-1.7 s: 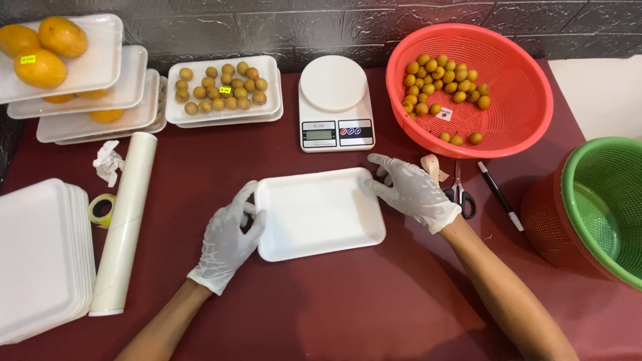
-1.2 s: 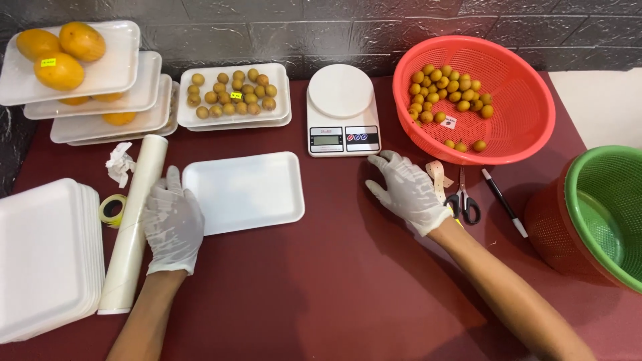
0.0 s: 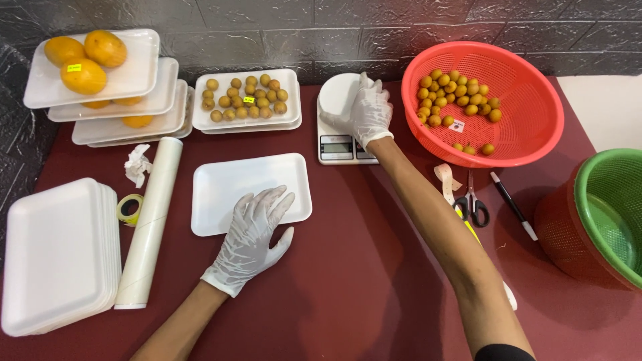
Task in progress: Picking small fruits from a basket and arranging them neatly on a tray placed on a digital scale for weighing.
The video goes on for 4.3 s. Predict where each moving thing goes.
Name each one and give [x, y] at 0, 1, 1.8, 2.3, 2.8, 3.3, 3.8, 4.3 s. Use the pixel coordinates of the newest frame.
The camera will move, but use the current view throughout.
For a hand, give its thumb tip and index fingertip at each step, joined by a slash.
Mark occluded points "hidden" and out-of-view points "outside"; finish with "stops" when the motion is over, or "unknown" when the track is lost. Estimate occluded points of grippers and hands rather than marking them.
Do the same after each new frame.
white foam tray: [251, 194] [251, 194] [251, 194] [251, 194] [251, 194] [249, 180] [266, 164] [325, 167]
white digital scale: [349, 120] [361, 185] stops
left hand: [291, 228]/[295, 195] [298, 231]/[306, 200] [288, 222]/[294, 198] [277, 213]/[274, 197] [207, 179]/[174, 169] [194, 194]/[180, 176] [192, 174]/[187, 157] [269, 202]/[263, 173]
right hand: [322, 120]/[367, 70] [369, 214]/[387, 156] [382, 268]/[381, 239] [361, 244]/[361, 204] [379, 223]/[382, 192] [383, 216]/[384, 190] [391, 208]/[391, 186] [395, 218]/[400, 178]

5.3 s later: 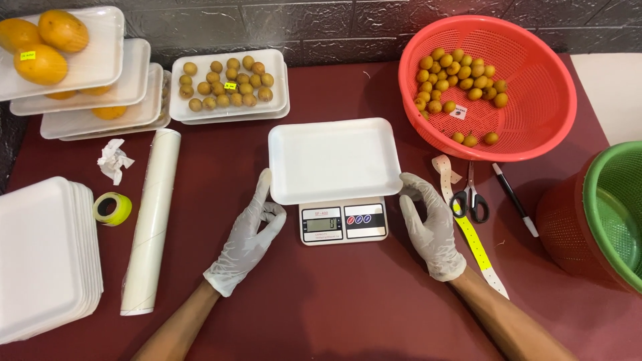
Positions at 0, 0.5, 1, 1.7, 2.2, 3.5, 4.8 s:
small round yellow-brown fruit: [457, 137] [457, 137] [457, 137] [457, 137] [457, 137] hidden [316, 156]
left hand: [279, 217]/[265, 175] [270, 215]/[247, 170] [270, 215]/[251, 170] [269, 217]/[247, 170] [255, 215]/[240, 182] [263, 221]/[255, 188] [266, 223]/[263, 194]
right hand: [401, 196]/[401, 176] [402, 194]/[402, 173] [400, 195]/[402, 173] [382, 226]/[378, 226] [388, 221]/[387, 220] [458, 115]/[458, 108] [318, 166]/[320, 148]

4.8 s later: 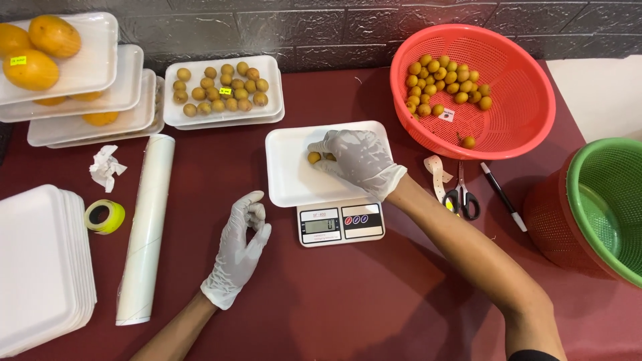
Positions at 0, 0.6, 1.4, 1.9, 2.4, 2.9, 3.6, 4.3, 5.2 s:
small round yellow-brown fruit: hidden hidden hidden hidden hidden [387, 104] [334, 154] [343, 154] [343, 154]
right hand: [316, 167]/[317, 150] [351, 148]/[348, 128] [340, 157]/[331, 138] [438, 105]/[434, 88] [425, 122]/[425, 101] [383, 119]/[377, 94] [340, 158]/[340, 145] [359, 162]/[349, 136] [416, 102]/[411, 101]

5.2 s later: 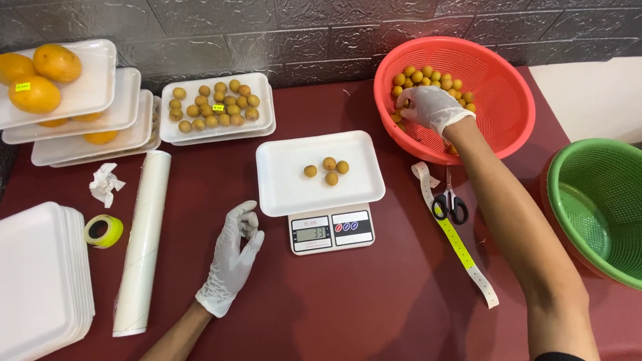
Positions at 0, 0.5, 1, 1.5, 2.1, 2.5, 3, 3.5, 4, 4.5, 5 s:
small round yellow-brown fruit: hidden hidden hidden hidden hidden hidden hidden hidden hidden [398, 93] [320, 181]
right hand: [403, 112]/[399, 111] [398, 109]/[397, 100] [342, 160]/[341, 149] [356, 127]/[344, 123] [438, 124]/[440, 111] [432, 114]/[434, 103] [319, 162]/[317, 146] [345, 106]/[340, 101] [400, 115]/[400, 106] [395, 108]/[401, 90] [320, 194]/[314, 176]

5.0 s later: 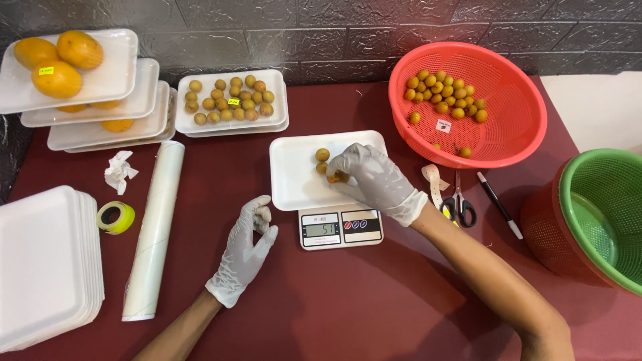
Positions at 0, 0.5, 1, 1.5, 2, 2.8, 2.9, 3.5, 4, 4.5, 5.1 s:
small round yellow-brown fruit: [414, 117] [414, 117] [414, 117] [392, 138] [368, 160] [364, 176] stops
small round yellow-brown fruit: [465, 152] [465, 152] [465, 152] [465, 152] [465, 152] [465, 152] [465, 152] [436, 112] [326, 155] [308, 164] [311, 163]
right hand: [331, 190]/[327, 172] [389, 121]/[387, 111] [426, 127]/[414, 100] [415, 105]/[409, 99] [372, 173]/[366, 150] [431, 124]/[438, 111] [432, 140]/[434, 132] [426, 126]/[429, 111] [324, 166]/[318, 152] [306, 175]/[306, 156] [440, 105]/[439, 90]

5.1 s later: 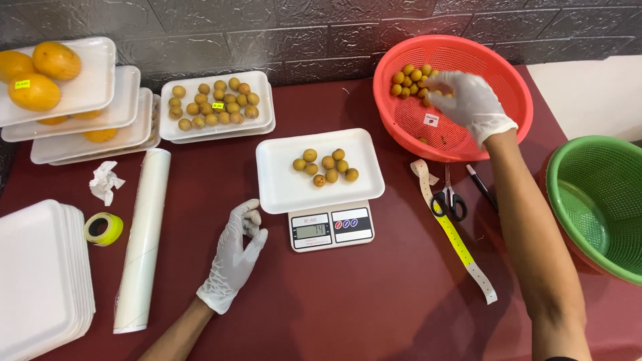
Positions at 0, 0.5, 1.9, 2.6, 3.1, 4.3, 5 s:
small round yellow-brown fruit: hidden hidden hidden hidden [392, 97] [300, 175] [304, 176]
right hand: [425, 100]/[424, 85] [419, 128]/[415, 111] [373, 131]/[362, 119] [396, 106]/[399, 106] [390, 107]/[385, 100] [308, 187]/[298, 173] [371, 91]/[366, 93]

